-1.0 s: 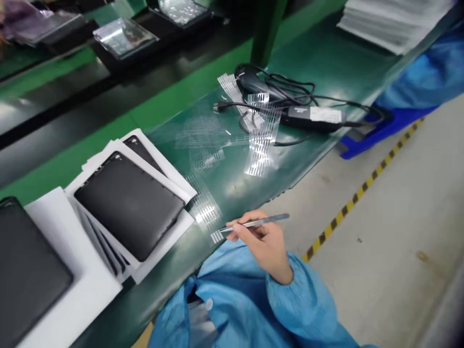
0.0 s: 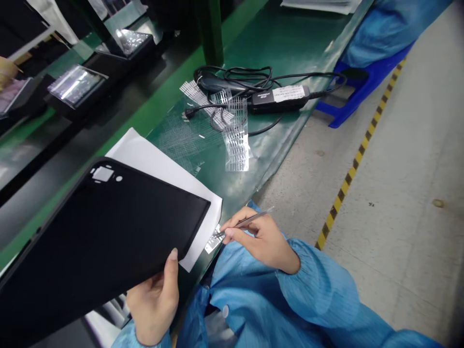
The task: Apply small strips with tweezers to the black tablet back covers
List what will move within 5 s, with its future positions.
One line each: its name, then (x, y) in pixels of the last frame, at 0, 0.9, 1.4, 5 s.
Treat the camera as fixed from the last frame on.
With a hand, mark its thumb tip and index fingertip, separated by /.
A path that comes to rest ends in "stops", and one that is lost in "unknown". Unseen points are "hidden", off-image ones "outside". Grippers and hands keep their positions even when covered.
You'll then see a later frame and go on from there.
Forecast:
metal tweezers: (246, 221) (246, 203) (221, 206) (238, 231)
black tablet back cover with white sheet: (102, 246) (113, 235) (126, 220) hidden
left hand: (174, 254)/(167, 251) (179, 255)/(171, 249) (180, 263)/(182, 255) unknown
right hand: (225, 229)/(228, 236) (227, 204)/(236, 202) (208, 206)/(219, 204) (228, 236)/(232, 235)

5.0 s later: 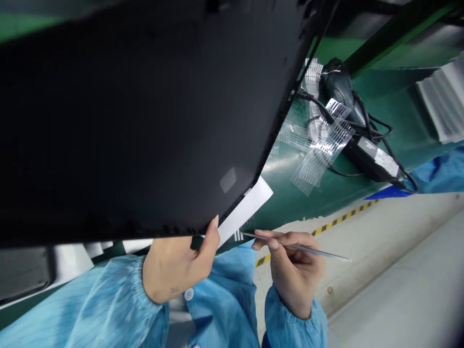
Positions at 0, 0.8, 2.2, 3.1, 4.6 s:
metal tweezers: (296, 246) (288, 244) (282, 252) (299, 230) (293, 245)
black tablet back cover with white sheet: hidden (142, 123) (141, 126) (108, 89) (108, 89)
black tablet back cover with white sheet: (25, 271) (25, 271) (25, 271) (25, 271) (179, 147)
right hand: (272, 240)/(283, 245) (258, 231)/(270, 238) (246, 240)/(257, 246) (285, 225)/(287, 223) (269, 238)/(274, 240)

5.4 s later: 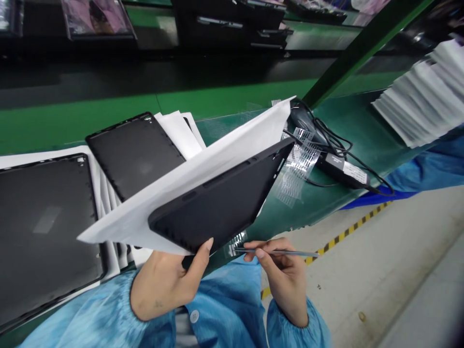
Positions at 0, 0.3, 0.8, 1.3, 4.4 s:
metal tweezers: (277, 252) (277, 251) (282, 256) (280, 255) (279, 264)
right hand: (259, 250)/(265, 253) (258, 248)/(264, 250) (261, 253)/(268, 255) (257, 250)/(263, 253) (252, 259)/(257, 261)

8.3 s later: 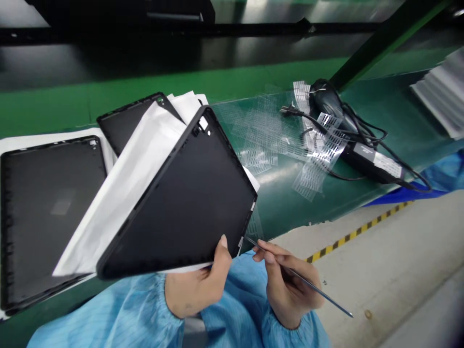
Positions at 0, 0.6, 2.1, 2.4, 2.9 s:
metal tweezers: (300, 277) (345, 251) hidden hidden hidden
black tablet back cover with white sheet: (185, 208) (172, 181) hidden hidden hidden
left hand: (220, 242)/(218, 234) (179, 234)/(170, 194) unknown
right hand: (267, 255)/(280, 262) (306, 224)/(314, 228) unknown

